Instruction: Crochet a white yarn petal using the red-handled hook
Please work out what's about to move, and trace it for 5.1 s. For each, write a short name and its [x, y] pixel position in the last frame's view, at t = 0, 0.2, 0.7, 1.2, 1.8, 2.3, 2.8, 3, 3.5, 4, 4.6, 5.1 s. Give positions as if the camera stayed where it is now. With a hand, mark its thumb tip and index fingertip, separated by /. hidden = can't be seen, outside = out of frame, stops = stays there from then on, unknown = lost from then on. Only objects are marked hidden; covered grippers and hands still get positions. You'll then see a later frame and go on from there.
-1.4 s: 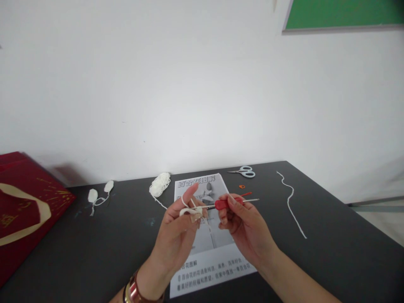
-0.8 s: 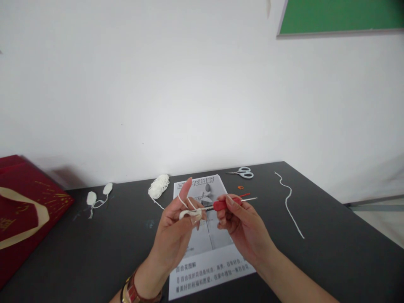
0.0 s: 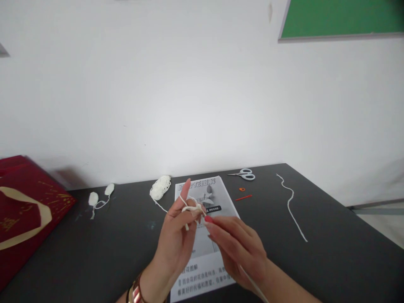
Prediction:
red-handled crochet hook: [220, 231] [221, 235] [233, 220] [238, 218] [240, 222] [241, 224] [241, 217] [232, 210] [225, 206] [226, 206] [226, 205] [219, 224]
white crochet petal in progress: [193, 210] [193, 214] [185, 215] [181, 221] [180, 225] [182, 224] [184, 229] [186, 229] [193, 219] [194, 212] [196, 212] [195, 208]
left hand: [198, 209]/[188, 183] [195, 216]/[195, 184] [190, 220]/[194, 183] [183, 227]/[196, 187] [178, 239]/[202, 200] [177, 236]/[204, 202] [183, 243]/[206, 209] [194, 235]/[201, 200] [204, 222]/[203, 196] [206, 217]/[209, 196] [209, 209]/[201, 189] [206, 207]/[200, 188]
right hand: [218, 245]/[208, 227] [221, 252]/[209, 239] [232, 221]/[225, 215] [239, 218]/[232, 215] [242, 226]/[233, 222] [242, 230]/[234, 230] [242, 218]/[234, 219] [232, 200]/[227, 208] [226, 198]/[221, 201] [227, 198]/[222, 203] [229, 197]/[223, 200] [219, 239]/[207, 224]

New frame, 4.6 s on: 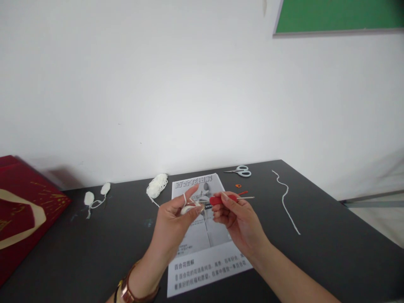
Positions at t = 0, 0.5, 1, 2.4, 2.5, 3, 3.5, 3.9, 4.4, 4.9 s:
red-handled crochet hook: [221, 200] [213, 219] [227, 206] [220, 199] [220, 199] [219, 200] [223, 197] [219, 205] stops
white crochet petal in progress: [191, 208] [191, 204] [181, 203] [191, 207] [195, 207] [197, 211] [200, 208] [204, 213] [205, 216] [205, 218]
left hand: [203, 205]/[197, 186] [201, 203]/[195, 184] [192, 206]/[192, 183] [204, 207]/[200, 185] [204, 211]/[203, 189] [203, 212]/[206, 195] [204, 209]/[200, 190] [212, 210]/[207, 191] [212, 217]/[206, 189] [203, 219]/[209, 194]
right hand: [223, 193]/[218, 196] [214, 234]/[201, 219] [225, 207]/[219, 203] [222, 192]/[215, 195] [222, 192]/[216, 196] [220, 192]/[215, 198] [224, 192]/[217, 195] [208, 209]/[209, 202] [210, 209]/[211, 204] [210, 212]/[212, 206]

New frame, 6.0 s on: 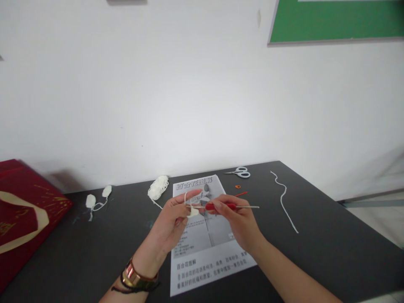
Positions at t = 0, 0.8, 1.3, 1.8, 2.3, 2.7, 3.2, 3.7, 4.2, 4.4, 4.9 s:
red-handled crochet hook: [220, 206] [220, 209] [223, 213] [221, 212] [223, 214] [221, 203] [222, 205] [232, 207] [228, 205] [218, 219] [214, 211]
white crochet petal in progress: [194, 212] [197, 215] [199, 215] [200, 212] [199, 211] [195, 212] [195, 216] [195, 207] [196, 207] [193, 208] [184, 224]
left hand: [193, 212]/[201, 192] [201, 215]/[205, 193] [204, 214]/[209, 193] [200, 209]/[203, 186] [198, 208]/[200, 182] [194, 211]/[195, 180] [194, 216]/[196, 184] [197, 206]/[189, 176] [197, 206]/[190, 178] [193, 207]/[183, 177] [178, 222]/[185, 188]
right hand: [214, 203]/[211, 206] [207, 209]/[205, 203] [203, 213]/[206, 209] [204, 213]/[208, 205] [204, 216]/[211, 201] [219, 199]/[218, 200] [218, 203]/[218, 202] [222, 207]/[220, 204] [221, 208]/[217, 203] [219, 229]/[206, 221] [217, 207]/[210, 207]

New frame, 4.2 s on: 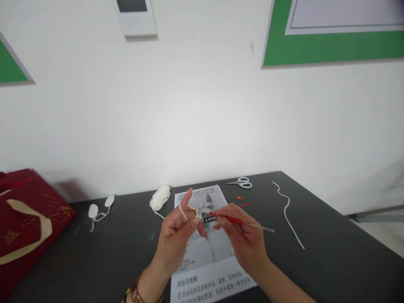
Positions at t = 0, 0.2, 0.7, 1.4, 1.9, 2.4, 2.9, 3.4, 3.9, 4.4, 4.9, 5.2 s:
red-handled crochet hook: [227, 218] [217, 232] [213, 224] [226, 224] [233, 230] [236, 252] [229, 271] [230, 248] [212, 269] [210, 265] [211, 259] [213, 254]
white crochet petal in progress: [196, 220] [193, 220] [184, 237] [180, 250] [179, 249] [179, 243] [178, 234] [180, 231] [179, 229] [181, 229] [188, 224] [187, 223]
left hand: [196, 219]/[190, 191] [193, 220]/[184, 189] [178, 235]/[185, 201] [178, 245]/[189, 214] [178, 244]/[188, 212] [176, 237]/[188, 209] [175, 230]/[185, 203] [177, 227]/[187, 200] [178, 227]/[191, 197] [178, 229]/[189, 193] [187, 223]/[182, 191] [187, 225]/[182, 189]
right hand: [220, 221]/[216, 216] [219, 244]/[205, 234] [216, 220]/[209, 220] [226, 220]/[221, 226] [231, 230]/[224, 233] [229, 257]/[221, 250] [219, 276]/[207, 264] [228, 252]/[215, 250] [214, 277]/[203, 269] [207, 270]/[197, 266] [213, 270]/[199, 259] [217, 268]/[203, 255]

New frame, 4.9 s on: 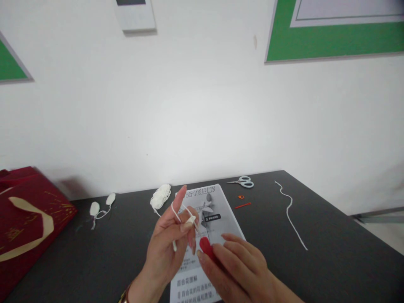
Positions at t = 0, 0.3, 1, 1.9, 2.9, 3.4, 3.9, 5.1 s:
red-handled crochet hook: [213, 257] [216, 252] [214, 250] [238, 232] [221, 214] stops
white crochet petal in progress: [190, 221] [189, 220] [191, 218] [182, 228] [183, 218] [183, 221] [182, 223] [182, 216]
left hand: [189, 220]/[184, 188] [189, 222]/[184, 186] [191, 219]/[182, 186] [179, 225]/[189, 200] [192, 221]/[195, 198] [194, 221]/[197, 198] [193, 227]/[197, 196] [194, 221]/[196, 193]
right hand: [216, 268]/[202, 257] [220, 266]/[205, 253] [217, 268]/[201, 252] [235, 235]/[222, 233] [224, 206]/[217, 209] [225, 205]/[219, 209] stops

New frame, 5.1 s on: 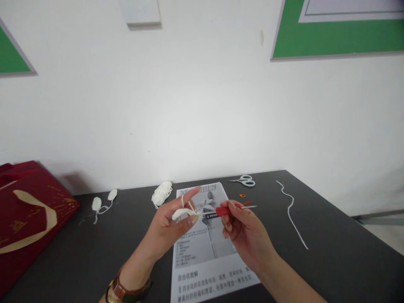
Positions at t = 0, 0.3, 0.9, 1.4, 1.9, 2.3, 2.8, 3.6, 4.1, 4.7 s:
red-handled crochet hook: [226, 210] [225, 210] [229, 208] [226, 211] [224, 208] [227, 214] [227, 218] [240, 213] [238, 212] [233, 206]
white crochet petal in progress: [184, 213] [186, 215] [196, 215] [199, 221] [197, 217] [198, 215] [195, 215] [184, 221] [184, 223] [190, 219]
left hand: [196, 218]/[198, 190] [198, 214]/[203, 194] [207, 216]/[207, 194] [208, 220]/[214, 210] [207, 212]/[206, 204] [207, 210]/[193, 191] [203, 214]/[203, 194] [196, 228]/[200, 200] [198, 235]/[203, 210] [205, 221]/[202, 198]
right hand: [229, 202]/[223, 206] [229, 202]/[223, 205] [232, 200]/[228, 206] [226, 203]/[224, 210] [227, 200]/[226, 204] [224, 213]/[220, 209] [223, 220]/[219, 216] [237, 212]/[232, 214] [240, 207]/[235, 211] [236, 197]/[234, 201]

